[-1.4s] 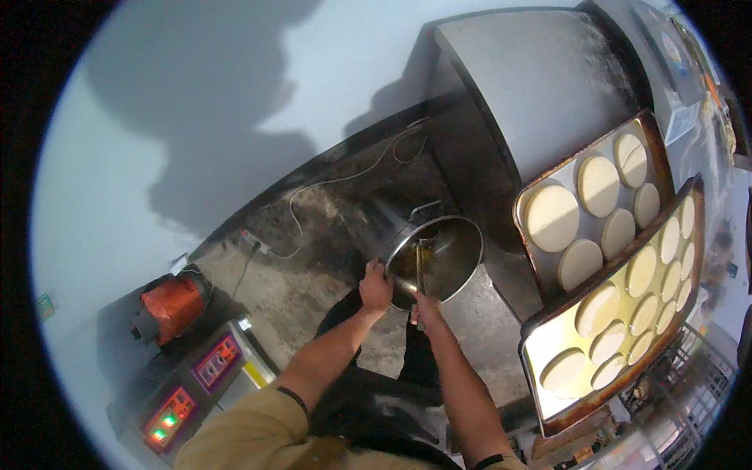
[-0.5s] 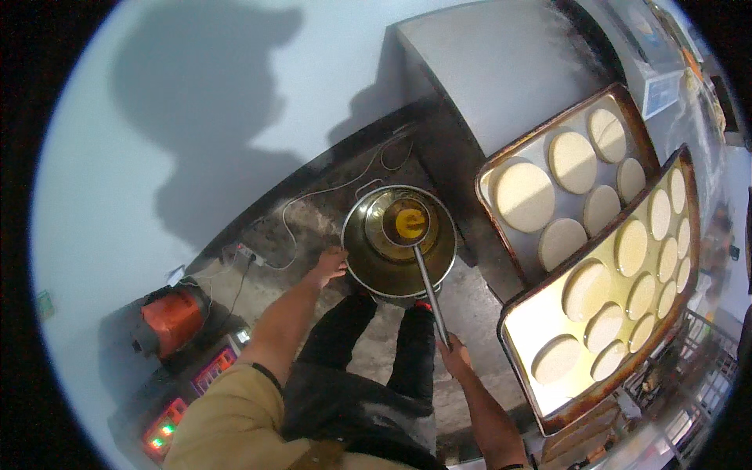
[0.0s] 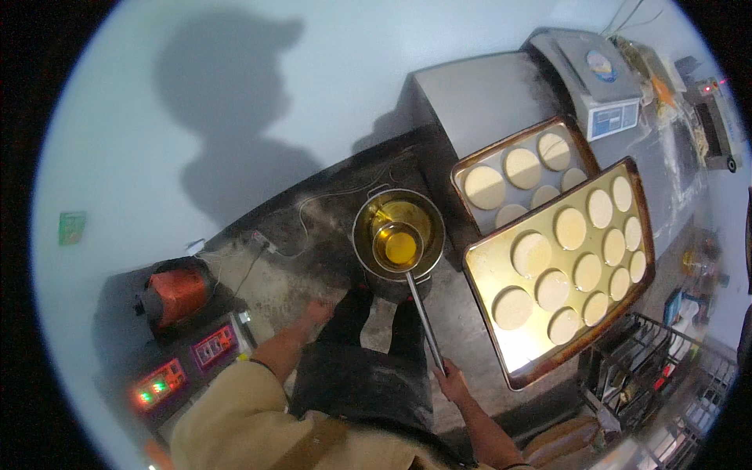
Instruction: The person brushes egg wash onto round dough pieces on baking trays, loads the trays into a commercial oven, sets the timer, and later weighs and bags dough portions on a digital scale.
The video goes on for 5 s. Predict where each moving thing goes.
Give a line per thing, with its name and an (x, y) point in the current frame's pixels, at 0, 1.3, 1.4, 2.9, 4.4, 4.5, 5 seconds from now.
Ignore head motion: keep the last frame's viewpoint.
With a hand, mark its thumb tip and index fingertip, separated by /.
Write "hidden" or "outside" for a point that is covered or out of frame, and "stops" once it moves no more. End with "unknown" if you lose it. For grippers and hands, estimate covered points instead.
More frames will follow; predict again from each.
long-handled steel ladle: (399, 248) (466, 273) (480, 277) (633, 307) (588, 149) (591, 148) (594, 147)
left hand: (332, 300)/(332, 303) (324, 346)/(329, 349) (324, 343)/(330, 348) (326, 328)/(330, 328) (347, 360)/(351, 360) stops
right hand: (435, 369)/(440, 362) (473, 459)/(470, 452) (483, 465)/(479, 456) (564, 442)/(559, 440) (628, 308)/(634, 291) (630, 307)/(636, 291) (632, 312)/(643, 293)

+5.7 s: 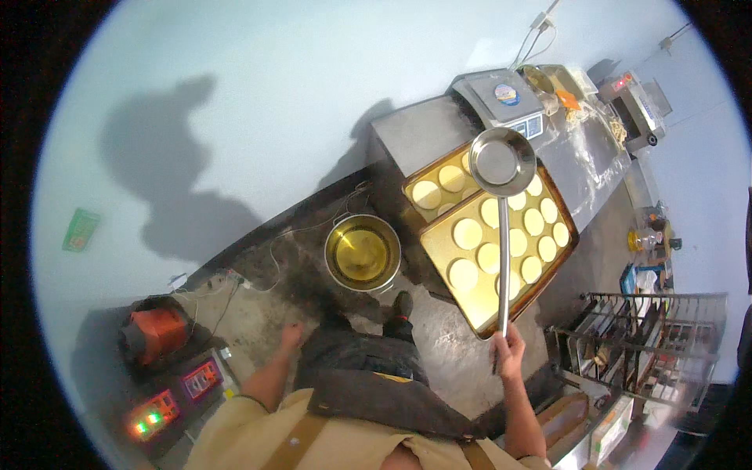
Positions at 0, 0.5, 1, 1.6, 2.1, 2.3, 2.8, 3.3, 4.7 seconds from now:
long-handled steel ladle: (502, 162) (374, 240) (368, 254) (361, 260) (368, 253) (369, 240) (368, 243) (363, 247) (445, 185)
left hand: (302, 322)/(301, 329) (307, 295)/(304, 296) (333, 276)/(330, 276) (349, 283)/(346, 281) (340, 282)/(337, 277) (338, 277)/(335, 273) (322, 273)/(322, 275) (295, 310)/(292, 314) (332, 355)/(332, 356)
right hand: (498, 333)/(497, 324) (395, 377)/(394, 380) (383, 318)/(383, 325) (378, 288)/(375, 293) (369, 283)/(368, 289) (372, 289)/(372, 294) (389, 321)/(390, 321) (401, 361)/(401, 361) (546, 304)/(540, 295)

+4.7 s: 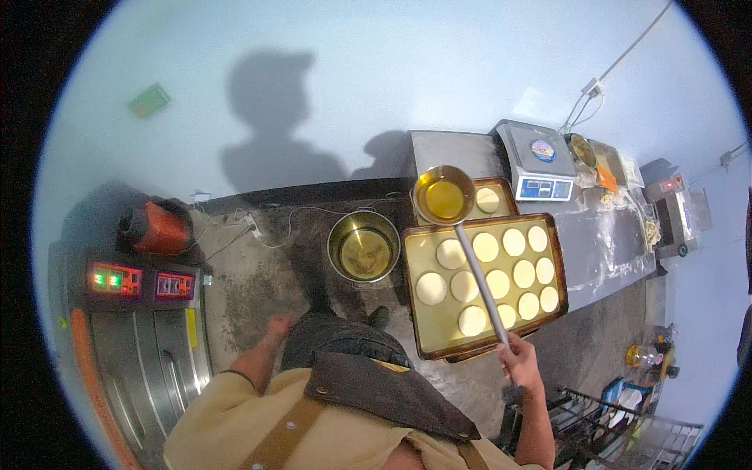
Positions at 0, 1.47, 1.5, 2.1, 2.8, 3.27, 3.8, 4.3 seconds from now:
long-handled steel ladle: (444, 196) (494, 186) (493, 184) (351, 223) (353, 239) hidden hidden hidden
upper steel oven door with handle: (121, 394) (121, 394) (121, 394) (121, 394) (121, 394) (121, 394) (133, 405) (149, 408)
left hand: (291, 316)/(291, 319) (288, 340)/(291, 343) (287, 340)/(290, 344) (272, 370)/(273, 370) (208, 411)/(209, 412) (147, 410)/(143, 414) (145, 396)/(141, 399) (172, 397)/(167, 396)
right hand: (499, 347)/(497, 339) (527, 316)/(526, 309) (525, 318)/(522, 311) (386, 342)/(380, 339) (356, 263)/(352, 264) (336, 270)/(330, 276) (329, 328)/(324, 338) (240, 355)/(240, 350)

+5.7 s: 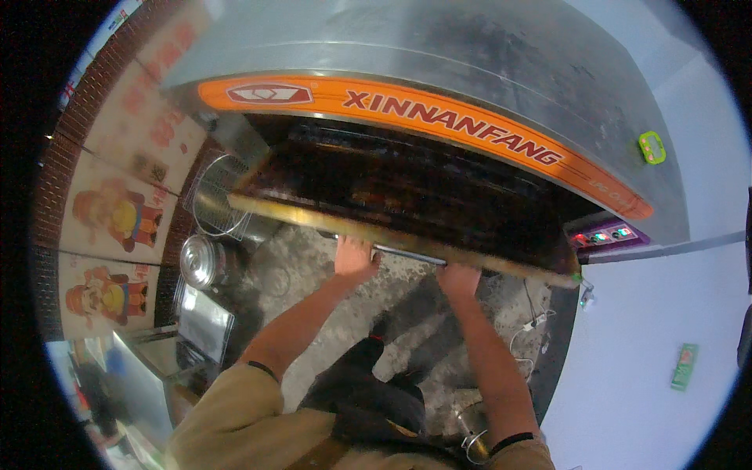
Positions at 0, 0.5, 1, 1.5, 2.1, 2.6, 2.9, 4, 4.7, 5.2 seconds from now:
baking tray with thirteen dough rounds: outside outside outside outside outside outside outside (347, 255) (318, 206) (341, 177)
upper steel oven door with handle: (405, 214) (414, 224) (460, 251) stops
left hand: (375, 255)/(372, 239) (374, 264)/(375, 244) (382, 364)/(388, 347) (480, 464)/(479, 458) outside outside outside (294, 332)/(302, 341) (338, 282)/(341, 280) (370, 294)/(360, 276)
right hand: (443, 267)/(450, 259) (433, 292)/(441, 277) (409, 440)/(407, 438) outside outside outside outside (443, 137)/(449, 144) (375, 230)/(370, 218) (381, 230)/(382, 224)

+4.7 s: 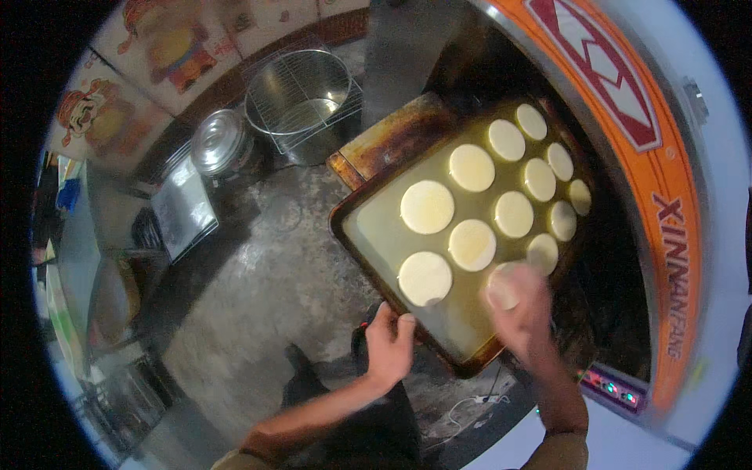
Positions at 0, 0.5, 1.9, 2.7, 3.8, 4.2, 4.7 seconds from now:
baking tray with thirteen dough rounds: (476, 226) (489, 203) (565, 118) hidden hidden hidden hidden
left hand: (407, 312)/(408, 308) (438, 349)/(439, 323) (263, 392)/(258, 392) (323, 331)/(320, 323) outside outside outside/(475, 464)
right hand: (496, 288)/(501, 271) (493, 285)/(498, 281) (573, 170)/(581, 170) (278, 469)/(280, 467) outside outside outside

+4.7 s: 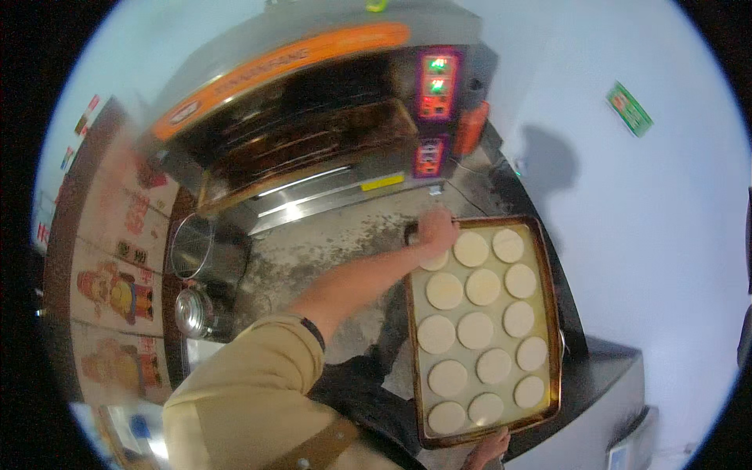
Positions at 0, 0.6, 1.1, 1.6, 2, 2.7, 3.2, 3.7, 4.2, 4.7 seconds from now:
baking tray with fifteen dough rounds: (481, 330) (358, 168) (347, 134) (336, 117) (326, 93) (323, 71) (312, 84) (312, 84) hidden hidden
upper steel oven door with handle: (305, 153) (305, 153) (305, 153) (305, 153) (305, 153) (305, 153) (305, 153) (305, 153) (290, 135) (289, 128)
left hand: (457, 224)/(452, 221) (313, 124)/(311, 124) (329, 106)/(324, 109) (295, 169)/(292, 150) (331, 310)/(323, 302) (346, 313)/(338, 309) (346, 312)/(337, 311) (336, 294)/(330, 291) (285, 195)/(294, 188) (283, 191)/(292, 186)
right hand: (508, 427)/(498, 431) (439, 263)/(434, 280) (408, 205)/(402, 219) (373, 152)/(373, 159) (357, 106)/(357, 106) (355, 72)/(352, 75) (276, 103)/(277, 99) (271, 143)/(267, 136) (360, 258)/(361, 258) (324, 197)/(318, 188)

